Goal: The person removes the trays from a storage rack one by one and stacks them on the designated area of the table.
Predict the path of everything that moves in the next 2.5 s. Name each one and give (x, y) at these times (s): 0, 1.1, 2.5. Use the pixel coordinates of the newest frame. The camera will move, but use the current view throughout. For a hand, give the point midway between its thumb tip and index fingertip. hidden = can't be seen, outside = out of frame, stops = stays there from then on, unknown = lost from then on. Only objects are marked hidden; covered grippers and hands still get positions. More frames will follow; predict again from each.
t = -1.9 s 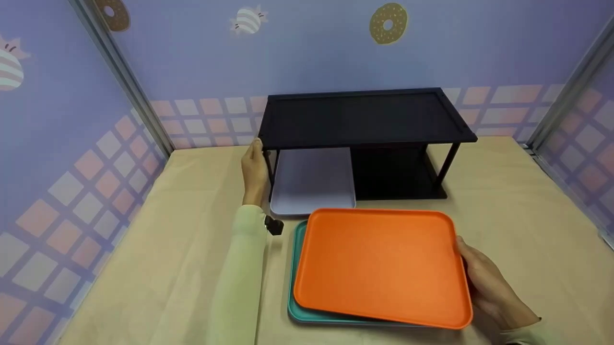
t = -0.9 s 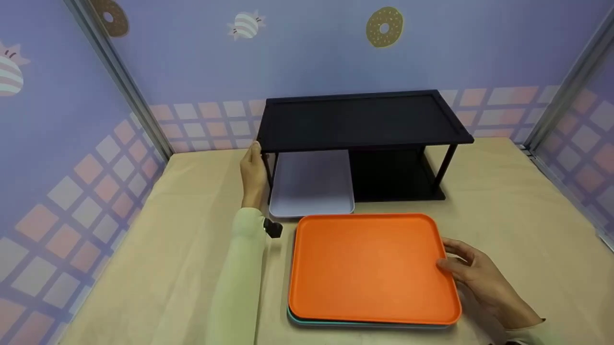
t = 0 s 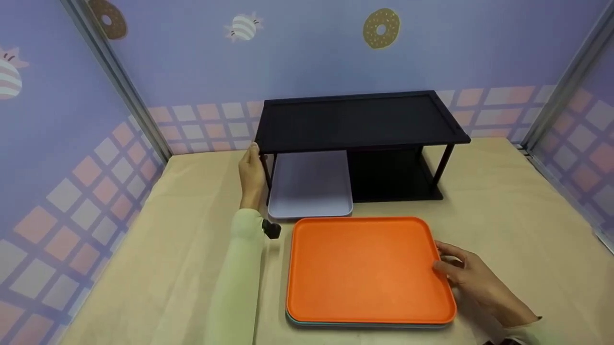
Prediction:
right hand: (427, 247) (353, 189) (330, 190)

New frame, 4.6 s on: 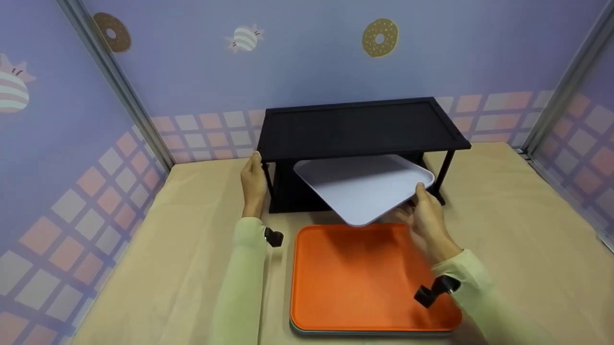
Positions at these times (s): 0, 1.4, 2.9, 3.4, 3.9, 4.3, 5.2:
pale lavender tray: (363, 180) (409, 194) (400, 211) (396, 222) (389, 234) (387, 245) (381, 263)
right hand: (412, 178) (473, 179) (475, 173) (463, 179) (446, 189) (441, 194) (432, 209)

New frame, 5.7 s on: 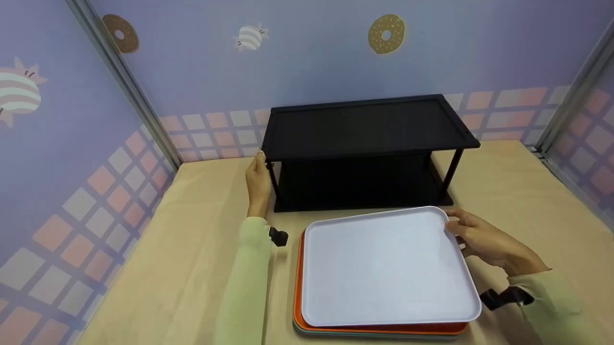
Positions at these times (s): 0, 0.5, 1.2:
right hand: (435, 213) (435, 224) (435, 229)

